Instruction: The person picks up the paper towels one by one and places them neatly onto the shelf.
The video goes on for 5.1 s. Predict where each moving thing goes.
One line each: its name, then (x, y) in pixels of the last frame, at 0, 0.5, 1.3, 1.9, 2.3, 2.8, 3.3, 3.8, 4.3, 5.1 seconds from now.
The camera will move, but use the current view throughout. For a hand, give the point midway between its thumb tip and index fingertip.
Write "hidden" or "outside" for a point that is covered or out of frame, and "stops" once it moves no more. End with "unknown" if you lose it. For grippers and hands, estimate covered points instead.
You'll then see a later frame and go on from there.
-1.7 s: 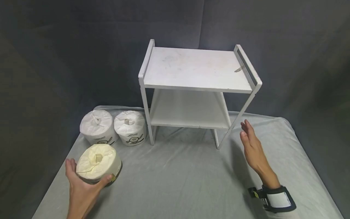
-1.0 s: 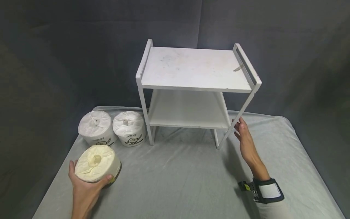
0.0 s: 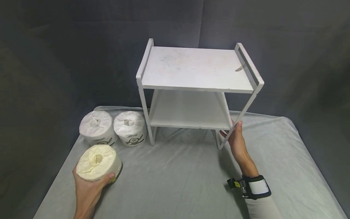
cream-wrapped paper roll: (100, 165) (99, 165) (100, 163) (100, 163) (105, 162) (113, 159) (130, 153) (151, 144) (169, 131) (182, 114)
left hand: (105, 163) (105, 163) (106, 161) (105, 160) (110, 159) (118, 157) (134, 152) (153, 141) (169, 129) (181, 111)

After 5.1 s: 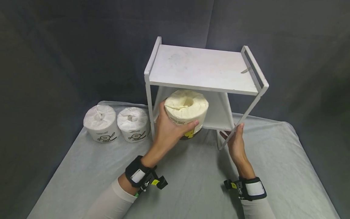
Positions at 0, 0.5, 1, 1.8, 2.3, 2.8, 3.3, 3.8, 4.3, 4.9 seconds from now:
cream-wrapped paper roll: (186, 113) (193, 108) (198, 105) (206, 102) (212, 99) (219, 97) stops
left hand: (185, 110) (191, 103) (195, 101) (205, 94) (212, 92) (218, 92) stops

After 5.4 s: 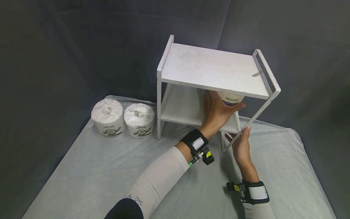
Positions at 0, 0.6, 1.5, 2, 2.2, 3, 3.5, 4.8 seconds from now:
left hand: (228, 93) (226, 95) (217, 103) (214, 111) (210, 114) (198, 129) (184, 133) (135, 128)

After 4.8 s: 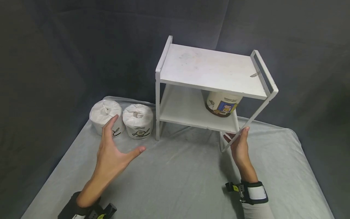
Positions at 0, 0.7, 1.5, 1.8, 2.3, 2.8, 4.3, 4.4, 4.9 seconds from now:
left hand: (134, 129) (116, 131) (103, 133) (104, 132) (105, 130) (107, 127) (110, 121) (110, 120) (111, 118)

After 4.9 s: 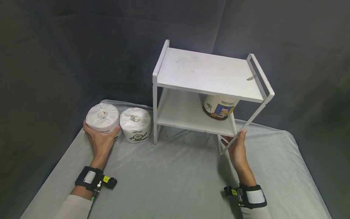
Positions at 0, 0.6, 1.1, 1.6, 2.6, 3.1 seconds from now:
left hand: (108, 122) (108, 121) (108, 121) (107, 122) (101, 125) (102, 125)

